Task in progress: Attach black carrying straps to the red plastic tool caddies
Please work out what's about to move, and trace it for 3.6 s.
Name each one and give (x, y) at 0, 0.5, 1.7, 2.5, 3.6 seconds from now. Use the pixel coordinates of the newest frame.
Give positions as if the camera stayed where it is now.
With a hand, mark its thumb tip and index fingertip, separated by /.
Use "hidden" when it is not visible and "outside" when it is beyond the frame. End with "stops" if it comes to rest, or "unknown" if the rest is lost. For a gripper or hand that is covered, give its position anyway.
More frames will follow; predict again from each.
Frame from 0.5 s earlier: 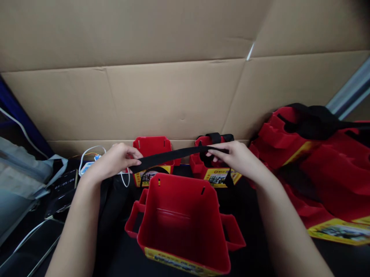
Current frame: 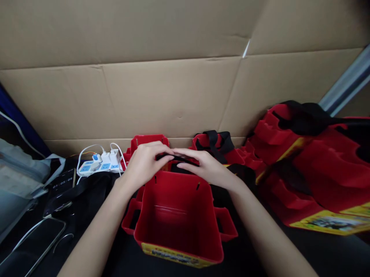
black carrying strap: (175, 159) (182, 162) (202, 158) (188, 158) (182, 169)
left hand: (172, 156)/(175, 155) (144, 180)/(145, 181) (144, 163)/(145, 170) (161, 155)/(163, 155) (170, 175)/(176, 177)
right hand: (181, 162)/(171, 149) (185, 165)/(179, 160) (248, 141)/(248, 142) (204, 158)/(211, 161) (193, 182)/(187, 188)

